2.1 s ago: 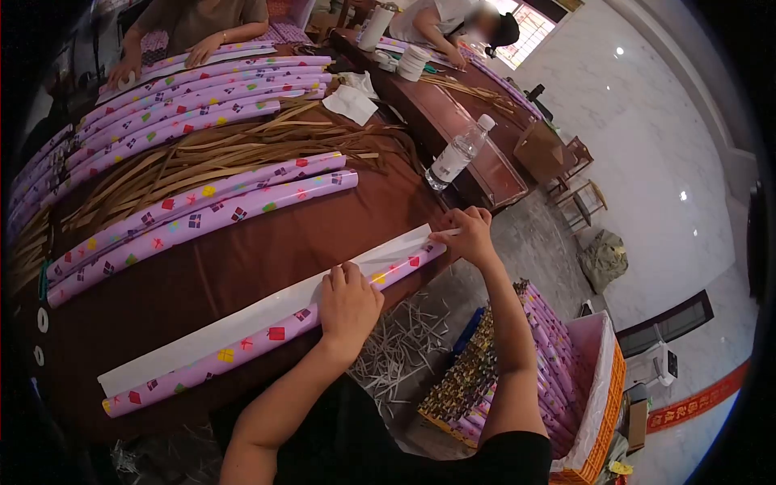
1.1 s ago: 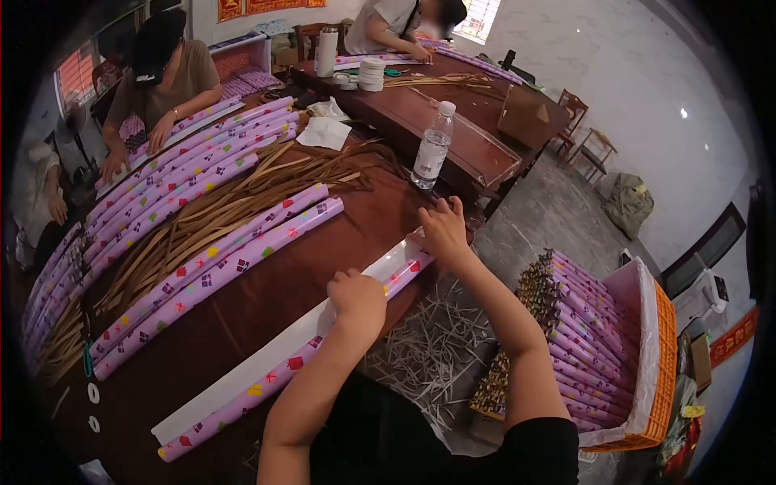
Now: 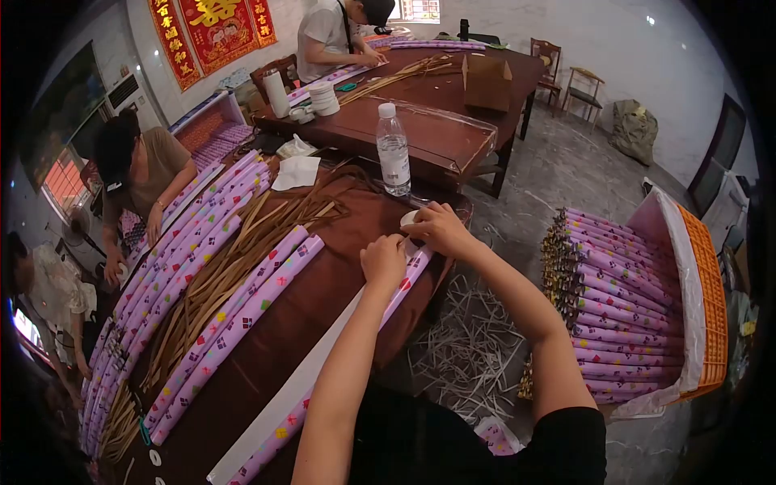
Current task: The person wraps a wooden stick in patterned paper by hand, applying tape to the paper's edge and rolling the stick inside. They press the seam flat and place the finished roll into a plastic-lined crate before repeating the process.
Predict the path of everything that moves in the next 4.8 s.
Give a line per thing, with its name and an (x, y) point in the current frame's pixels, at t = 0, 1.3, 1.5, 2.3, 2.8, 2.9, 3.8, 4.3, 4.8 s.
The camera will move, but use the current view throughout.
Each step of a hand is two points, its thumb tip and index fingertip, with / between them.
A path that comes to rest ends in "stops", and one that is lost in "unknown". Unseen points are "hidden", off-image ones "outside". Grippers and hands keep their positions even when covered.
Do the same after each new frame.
purple patterned wrapping paper roll with a loose white edge: (330, 361) (331, 356) (328, 358) (325, 392) (320, 393) (318, 394) (306, 398) (308, 391) (289, 415)
white tape roll: (411, 221) (409, 218) (410, 219) (393, 229) (396, 228) (396, 228) (386, 242) stops
left hand: (402, 245)/(401, 243) (402, 238)/(401, 239) (402, 237)/(401, 238) (401, 234)/(401, 237) (403, 238)/(401, 242) (398, 228)/(398, 236) (335, 221)/(373, 215) (444, 269)/(434, 286) (275, 462)/(250, 454)
right hand: (418, 239)/(404, 230) (413, 242)/(413, 238) (413, 241)/(411, 237) (411, 234)/(409, 234) (417, 229)/(412, 225) (416, 227)/(407, 222) (397, 299)/(400, 278) (403, 312)/(392, 296) (389, 322)/(381, 299)

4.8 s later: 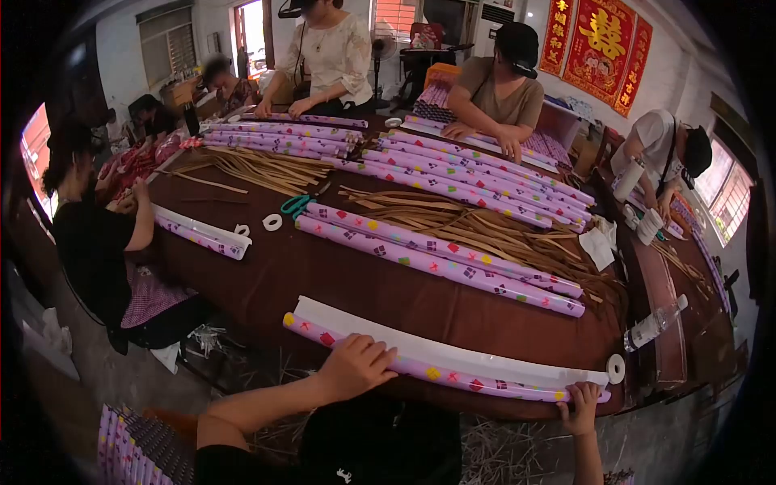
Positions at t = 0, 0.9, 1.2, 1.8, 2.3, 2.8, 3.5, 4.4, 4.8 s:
purple patterned wrapping paper roll with a loose white edge: (446, 369) (423, 363) (445, 364) (453, 371) (449, 370) (440, 368) (446, 369) stops
left hand: (392, 376)/(392, 351) (370, 365)/(368, 342) (369, 369)/(364, 346) (301, 307)/(296, 283) (301, 312)/(295, 281) (294, 313)/(280, 279) (295, 310)/(280, 278) (298, 311)/(263, 270) (299, 309)/(258, 270)
right hand: (554, 404)/(569, 389) (329, 312)/(334, 299) (318, 305)/(315, 292) (313, 306)/(309, 300) (304, 312)/(302, 306) (306, 311)/(301, 306) (304, 312)/(305, 306) (304, 308)/(304, 303) (305, 305)/(305, 302)

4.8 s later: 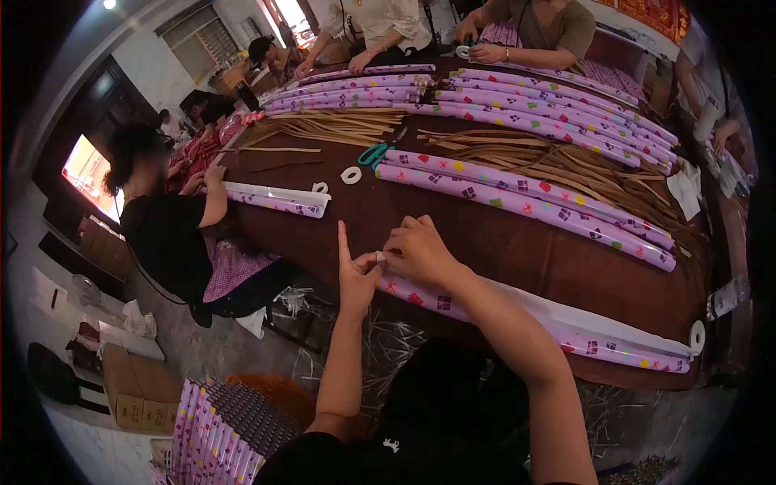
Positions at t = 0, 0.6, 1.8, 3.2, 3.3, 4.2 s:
purple patterned wrapping paper roll with a loose white edge: (541, 323) (540, 321) (534, 317) hidden hidden (566, 304)
white tape backing strip: (381, 257) (387, 236) (387, 235) hidden hidden (687, 395)
left hand: (385, 262)/(339, 226) (373, 253)/(348, 226) (375, 245)/(361, 225) unknown
right hand: (391, 257)/(392, 254) (392, 238)/(397, 237) (395, 240)/(398, 235) unknown

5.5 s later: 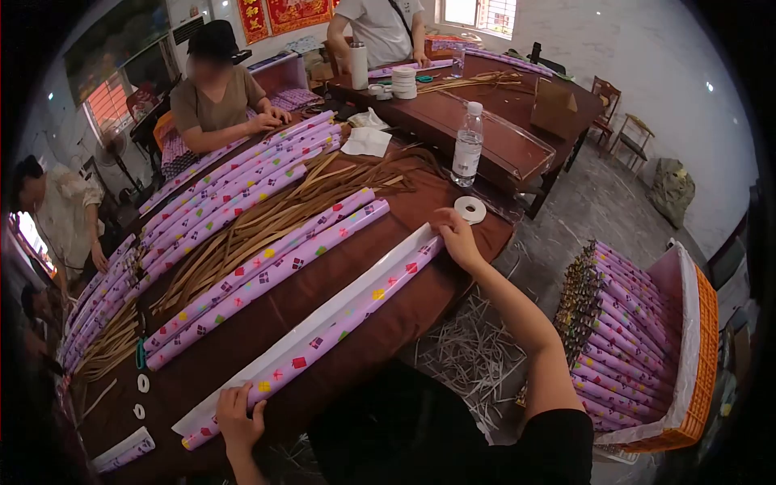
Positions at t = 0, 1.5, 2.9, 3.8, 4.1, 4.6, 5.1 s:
purple patterned wrapping paper roll with a loose white edge: (320, 332) (310, 351) (304, 357) (307, 354) stops
left hand: (261, 404)/(249, 386) (281, 397)/(272, 373) stops
right hand: (437, 225)/(432, 218) (382, 310)/(373, 292) (320, 308)/(307, 310) (336, 317)/(313, 321) (342, 291)/(319, 292) (357, 301)/(335, 308) (368, 292)/(341, 294)

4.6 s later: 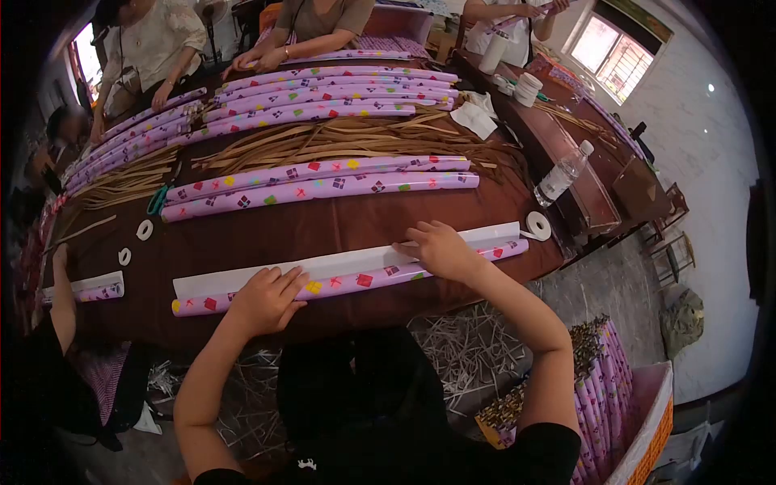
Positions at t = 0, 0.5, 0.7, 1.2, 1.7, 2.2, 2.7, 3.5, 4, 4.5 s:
purple patterned wrapping paper roll with a loose white edge: (354, 275) (357, 275) (359, 274) (364, 273) (365, 273) (378, 273) (359, 275) (339, 277) stops
long thin brown strip: hidden hidden hidden hidden hidden hidden hidden (357, 136) (331, 162) (346, 277)
left hand: (299, 304)/(306, 275) (299, 304)/(304, 277) (300, 305)/(304, 277) (299, 305)/(305, 276) (298, 304)/(305, 275) (300, 305)/(307, 276) (299, 305)/(306, 281) (307, 303)/(305, 275) (328, 301)/(316, 253) (325, 305)/(321, 261)
right hand: (422, 249)/(398, 245) (434, 246)/(410, 235) (437, 249)/(413, 242) (443, 245)/(424, 232) (445, 247)/(421, 233) (416, 282)/(407, 255) (407, 268)/(403, 250) (342, 152)/(342, 151) (340, 168)/(334, 158) (345, 279)/(328, 264)

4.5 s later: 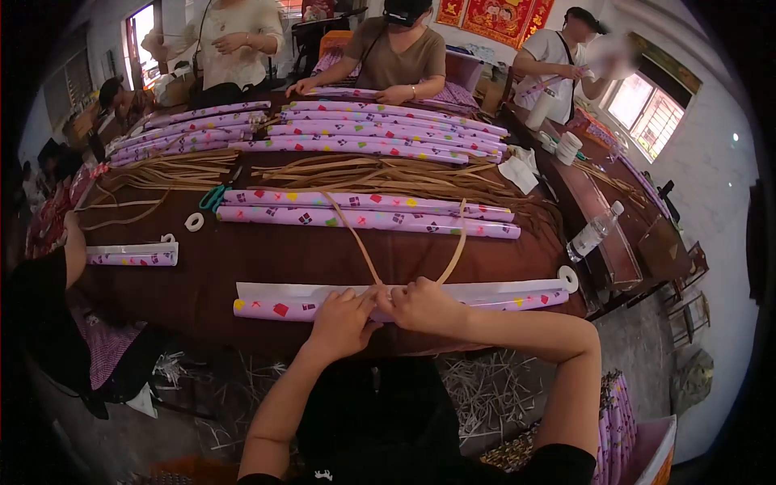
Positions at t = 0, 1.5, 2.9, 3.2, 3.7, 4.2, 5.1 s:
purple patterned wrapping paper roll with a loose white edge: (400, 303) (444, 305) (381, 305) stops
long thin brown strip: (400, 303) (461, 301) (339, 307) (339, 303) (335, 297) (337, 294) (342, 298)
left hand: (375, 327)/(380, 286) (374, 327)/(380, 299) (269, 304)/(265, 293) (245, 299)/(241, 286) (233, 291)/(228, 286) (236, 289)/(231, 275) (240, 289)/(237, 271)
right hand: (399, 305)/(387, 290) (457, 209)/(444, 204) (318, 305)/(319, 311) (318, 301)/(316, 303) (319, 297)/(308, 295) stops

